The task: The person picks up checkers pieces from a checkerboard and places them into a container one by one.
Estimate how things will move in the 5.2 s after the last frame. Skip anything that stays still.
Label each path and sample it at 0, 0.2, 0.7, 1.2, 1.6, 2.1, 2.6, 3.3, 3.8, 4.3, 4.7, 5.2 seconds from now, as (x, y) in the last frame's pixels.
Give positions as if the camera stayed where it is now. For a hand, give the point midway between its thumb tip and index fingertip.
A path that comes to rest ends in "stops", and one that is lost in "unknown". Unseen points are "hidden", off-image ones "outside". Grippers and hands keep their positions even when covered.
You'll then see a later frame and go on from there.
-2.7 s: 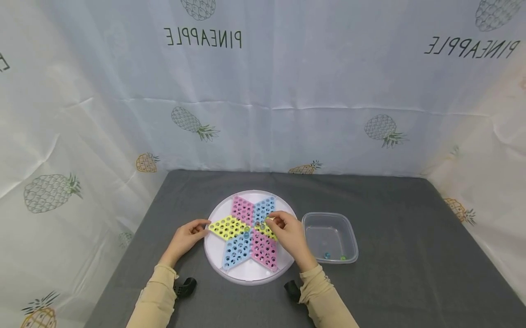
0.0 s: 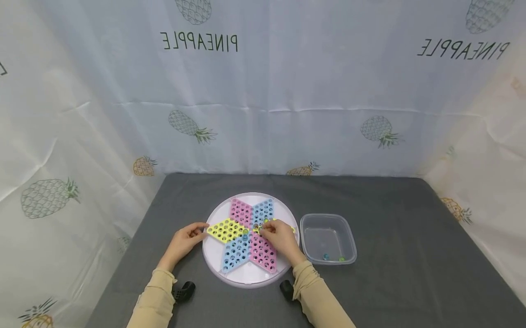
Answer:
clear greenish marble: (256, 230) (256, 230) (261, 229) (265, 225) (270, 222) (283, 220) (297, 218) (314, 216) (315, 216) (312, 221) (312, 223) (307, 229)
right hand: (261, 233) (261, 232) (261, 231) (265, 226) (270, 225) (284, 224) (298, 223) (316, 218) (317, 218) (315, 222) stops

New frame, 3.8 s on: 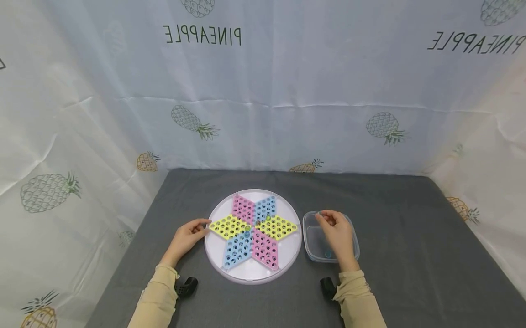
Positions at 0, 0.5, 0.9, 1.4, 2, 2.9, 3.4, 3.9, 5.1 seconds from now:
clear greenish marble: (318, 214) (315, 219) (314, 221) (309, 227) stops
right hand: (320, 216) (318, 220) (317, 220) (316, 219) (318, 217) (311, 216) (291, 219) (273, 221) (249, 231)

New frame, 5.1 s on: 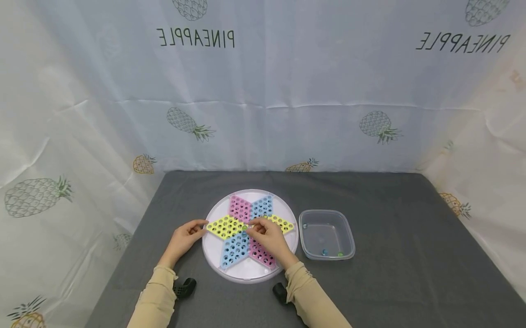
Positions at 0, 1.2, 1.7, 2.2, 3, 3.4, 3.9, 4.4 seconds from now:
blue marble: (244, 235) (244, 235) (244, 233) (244, 233) (244, 233) (245, 232) (248, 229) (255, 226)

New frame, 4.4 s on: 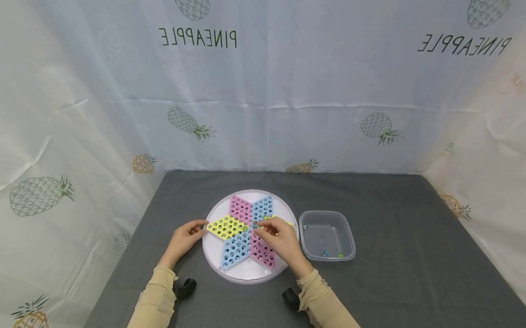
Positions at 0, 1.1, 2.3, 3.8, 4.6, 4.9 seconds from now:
blue marble: (256, 227) (289, 218) (314, 216) (315, 218) (316, 238) (316, 238)
right hand: (256, 231) (292, 224) (318, 221) stops

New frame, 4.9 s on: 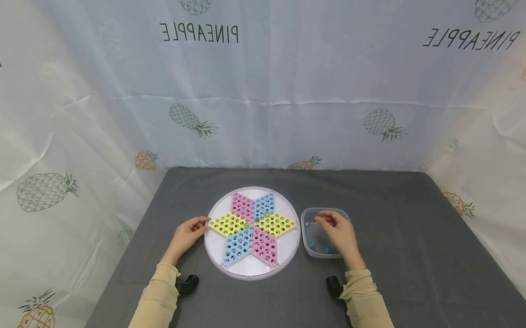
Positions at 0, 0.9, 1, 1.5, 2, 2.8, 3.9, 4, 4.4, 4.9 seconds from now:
right hand: (319, 217) (316, 215) (314, 214) (307, 213) (292, 209) (273, 210) (262, 213) stops

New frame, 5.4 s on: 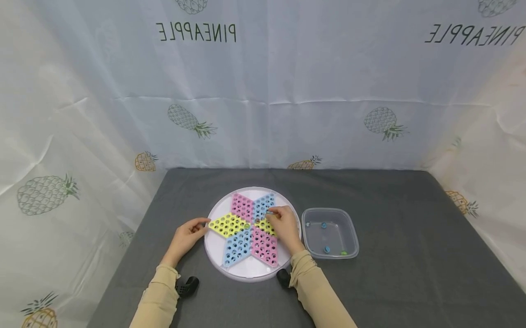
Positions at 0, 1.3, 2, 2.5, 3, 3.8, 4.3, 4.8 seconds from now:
yellow-green marble: (269, 214) (268, 216) (264, 213) (272, 212) (291, 213) (317, 214) (320, 215) (315, 228)
right hand: (267, 215) (266, 216) (262, 215) (270, 215) (291, 218) (319, 217) stops

